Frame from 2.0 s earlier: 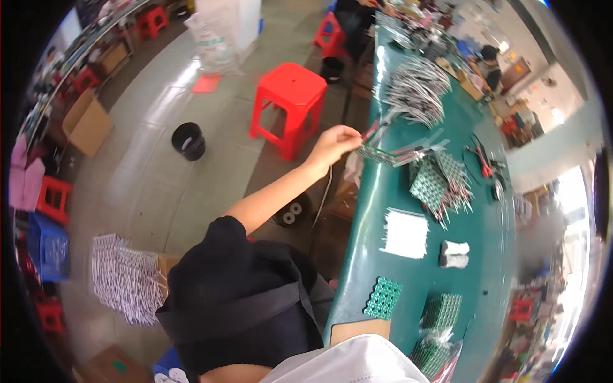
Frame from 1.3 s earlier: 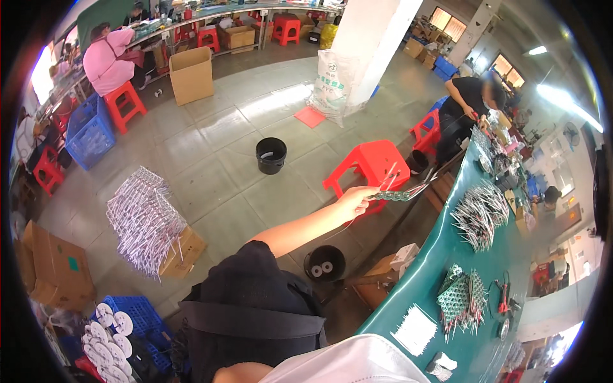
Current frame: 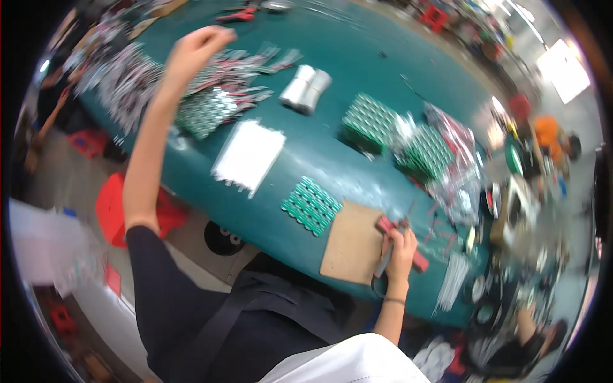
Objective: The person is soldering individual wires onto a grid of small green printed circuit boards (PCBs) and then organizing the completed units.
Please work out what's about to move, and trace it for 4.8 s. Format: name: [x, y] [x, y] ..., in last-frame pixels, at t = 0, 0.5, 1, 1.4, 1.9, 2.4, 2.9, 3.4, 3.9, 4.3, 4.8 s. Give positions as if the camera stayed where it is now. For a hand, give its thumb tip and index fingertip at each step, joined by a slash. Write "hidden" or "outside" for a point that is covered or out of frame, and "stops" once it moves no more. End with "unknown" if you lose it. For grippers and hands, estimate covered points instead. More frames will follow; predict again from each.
soldering iron: [391, 247] [472, 310] [482, 297] [476, 298] hidden hidden hidden hidden [478, 294] stops
thin solder wire: hidden hidden hidden hidden [283, 240] [173, 199] [172, 199] [171, 202] hidden hidden hidden
left hand: [228, 39]/[229, 40] [189, 188]/[193, 172] [185, 198]/[199, 188] [211, 210]/[254, 192] [272, 260]/[286, 218] [166, 204]/[165, 212] [166, 203]/[162, 212] [164, 204]/[161, 211] [167, 197]/[166, 199] [159, 191]/[155, 189] [284, 233]/[298, 224]
right hand: [387, 237]/[391, 232] [468, 298]/[473, 303] [482, 310]/[484, 295] [480, 301]/[483, 291] [275, 256]/[277, 250] [359, 237]/[358, 234] [375, 241]/[374, 237] [373, 244]/[372, 241] [360, 244]/[361, 242] [391, 239]/[402, 228] [391, 227]/[402, 219]

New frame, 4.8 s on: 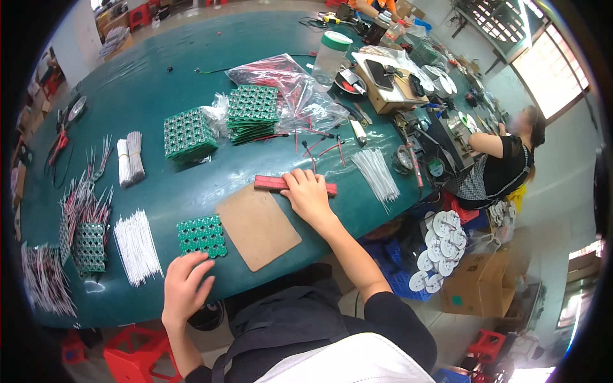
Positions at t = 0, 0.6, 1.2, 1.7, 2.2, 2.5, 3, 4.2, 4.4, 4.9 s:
long red block: [295, 186] [295, 183] [301, 171] [213, 181] stops
brown cardboard sheet: [257, 227] [257, 227] [257, 227] [245, 195] [275, 115] [270, 64] [249, 80] stops
green PCB grid panel: [201, 237] [202, 239] [182, 232] [200, 245] [216, 238] [222, 243] stops
left hand: [206, 278]/[205, 263] [226, 257]/[226, 210] [153, 223]/[156, 218] [172, 252]/[173, 245] [193, 246]/[191, 240] [206, 255]/[195, 239] [207, 255]/[200, 243] [288, 130]/[289, 122] [299, 121]/[298, 113] [270, 103]/[265, 86]
right hand: [284, 191]/[285, 177] [285, 188]/[286, 170] [290, 171]/[293, 154] [259, 227]/[252, 207] [310, 133]/[307, 117] [286, 73]/[276, 64] [286, 107]/[279, 94] [303, 127]/[297, 107] [288, 108]/[286, 87] [276, 95]/[278, 81]

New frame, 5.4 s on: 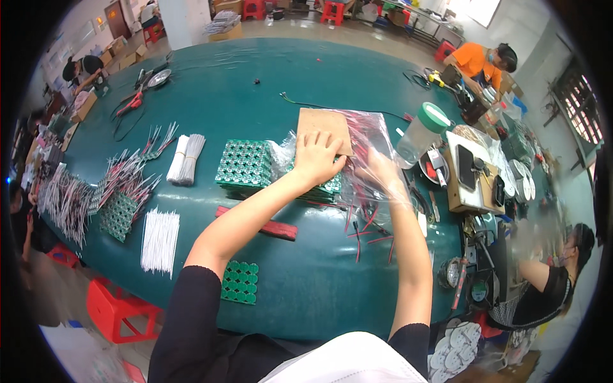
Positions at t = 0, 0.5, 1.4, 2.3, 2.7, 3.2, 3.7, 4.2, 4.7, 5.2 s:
clear plastic bag of wires: [369, 148] [371, 155] [371, 155] [371, 155] [371, 155] [371, 155] [371, 155] [378, 151] [376, 156] [372, 169]
bunch of red and black connector wires: [367, 177] [370, 207] [360, 235] [360, 235] [360, 235] [360, 235] [360, 235] [360, 235] [360, 235] [358, 225]
left hand: [341, 157]/[338, 141] [343, 152]/[339, 135] [306, 232]/[314, 222] [301, 251]/[308, 241] [295, 257]/[300, 247] [296, 261]/[302, 252] [304, 271]/[308, 262] [365, 189]/[377, 158] [370, 178]/[370, 175] [267, 255]/[271, 249]
right hand: [355, 171]/[367, 152] [363, 185]/[385, 177] [372, 164]/[384, 145] [364, 136]/[371, 118] [351, 140]/[360, 121] [353, 151]/[366, 136] [358, 154]/[371, 141] [373, 145]/[381, 131] [371, 165]/[371, 161] [363, 228]/[383, 208]

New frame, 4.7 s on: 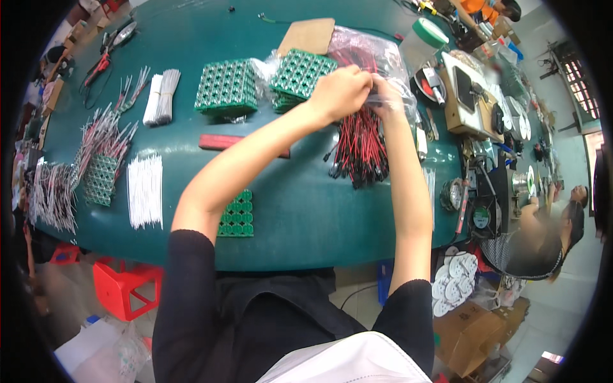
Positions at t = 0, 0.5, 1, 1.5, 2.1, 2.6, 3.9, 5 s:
green PCB grid panel: [235, 214] [235, 214] [235, 214] [240, 220] [228, 227] stops
clear plastic bag of wires: [372, 65] [369, 79] stops
red and black connector wire: hidden hidden hidden [361, 176] [248, 253] [207, 232] [201, 221] [199, 211]
left hand: [366, 88]/[366, 86] [258, 180]/[262, 171] [256, 228]/[259, 197] [262, 241]/[266, 210] [254, 237]/[256, 228] [233, 238]/[233, 230] [217, 216]/[214, 212] [218, 213]/[214, 211]
right hand: [364, 78]/[363, 75] [360, 144]/[381, 122] [249, 106]/[242, 91] [352, 182]/[364, 184] [260, 259]/[265, 261] [243, 240]/[244, 237] [320, 199]/[318, 190] [306, 204]/[306, 198]

